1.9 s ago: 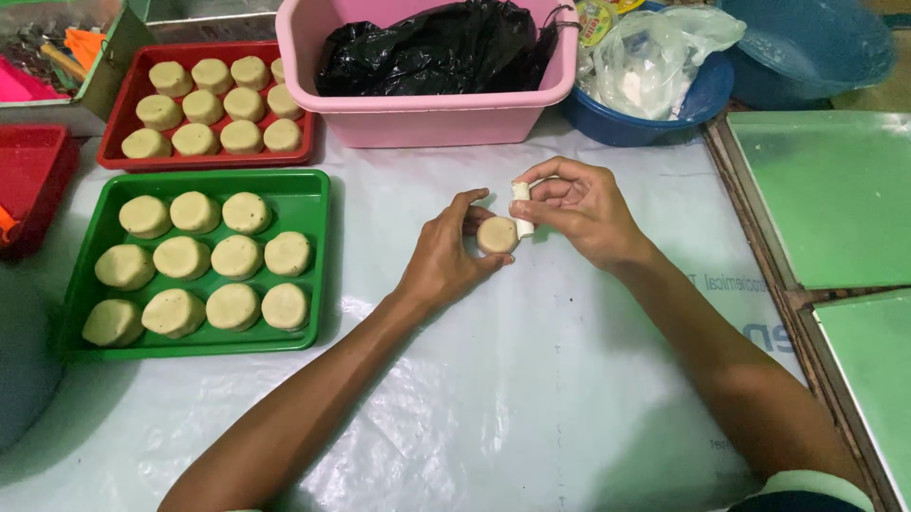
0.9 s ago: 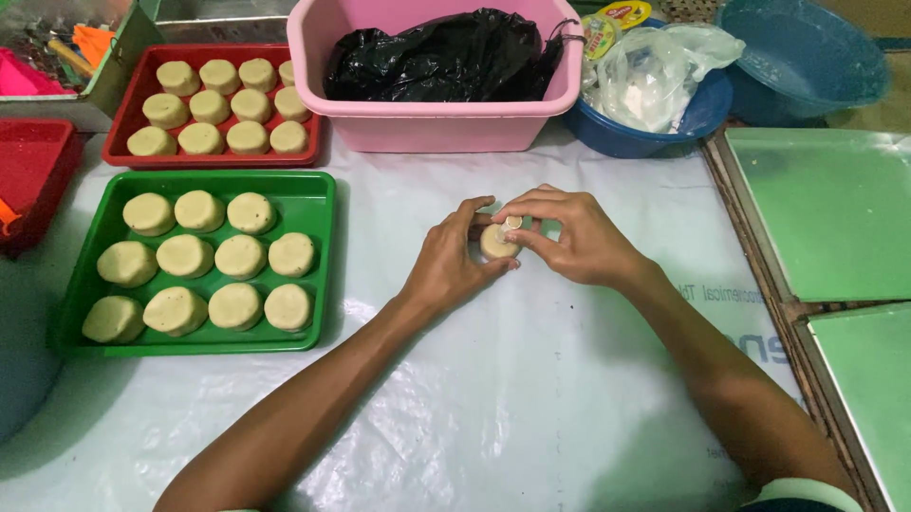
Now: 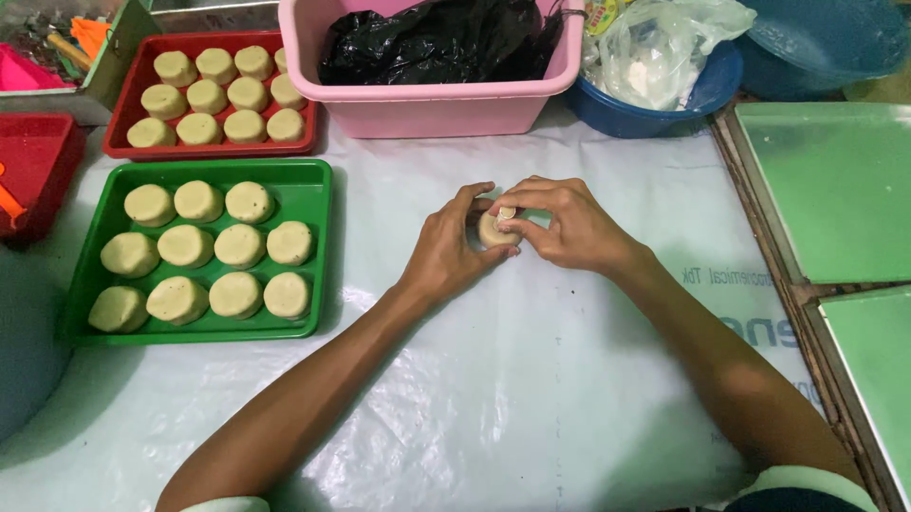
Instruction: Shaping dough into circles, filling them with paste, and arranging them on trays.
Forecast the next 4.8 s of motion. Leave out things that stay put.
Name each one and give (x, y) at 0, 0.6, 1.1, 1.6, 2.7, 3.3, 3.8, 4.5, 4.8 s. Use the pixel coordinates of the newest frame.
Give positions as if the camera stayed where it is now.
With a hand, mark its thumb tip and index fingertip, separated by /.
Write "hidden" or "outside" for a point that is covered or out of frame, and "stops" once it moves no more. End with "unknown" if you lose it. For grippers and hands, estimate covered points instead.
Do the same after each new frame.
small white cylindrical dough tool: (505, 218) (501, 220) (504, 218) (503, 221) (505, 216) (531, 193) (505, 213) stops
left hand: (510, 257)/(495, 187) (509, 258)/(495, 188) (511, 256)/(492, 187) (509, 257)/(492, 187) (506, 258)/(494, 188) (514, 255)/(501, 235) (514, 230)/(509, 219) (507, 225)/(500, 215) (508, 224)/(502, 215)
right hand: (503, 226)/(492, 207) (499, 232)/(488, 216) (508, 223)/(503, 211) (502, 231)/(500, 222) (493, 225)/(503, 212) (531, 183)/(533, 167) (508, 211)/(509, 194) (523, 201)/(513, 192) (529, 195)/(517, 190)

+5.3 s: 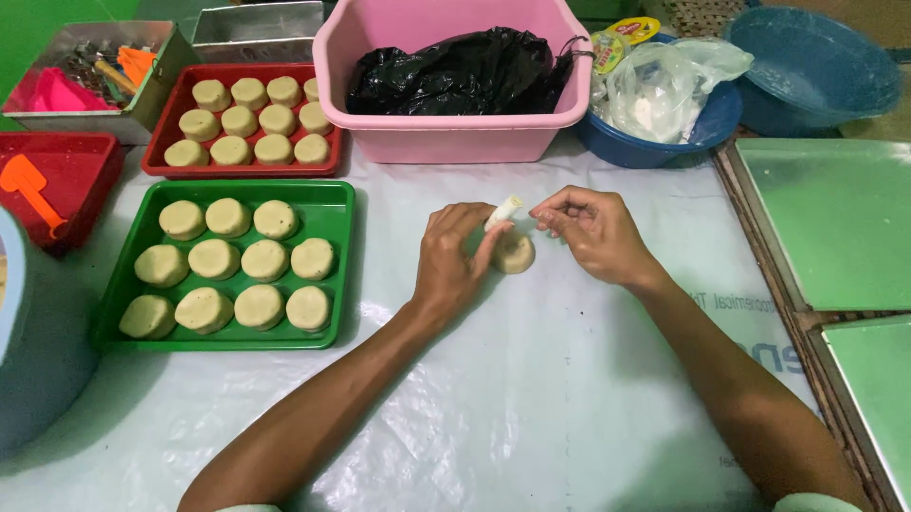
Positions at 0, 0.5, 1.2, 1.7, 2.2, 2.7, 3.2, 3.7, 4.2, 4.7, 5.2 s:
small white cylindrical dough tool: (503, 215) (489, 205) (494, 208) (499, 210) (498, 212) (499, 214) (503, 217) (515, 228) (518, 237) stops
left hand: (509, 227)/(502, 218) (499, 218)/(493, 214) (502, 220)/(496, 218) (505, 224)/(499, 221) (505, 225)/(498, 223) (506, 227)/(499, 224) (508, 230)/(500, 227) (520, 244)/(514, 230) (518, 281)/(504, 234) stops
right hand: (542, 213)/(535, 210) (530, 226)/(528, 214) (543, 229)/(537, 221) (546, 229)/(538, 221) (555, 241)/(538, 230) (546, 243)/(538, 234) (546, 230)/(537, 222) (529, 231)/(515, 207) (525, 241)/(513, 222) (521, 248)/(508, 233) (519, 252)/(520, 239)

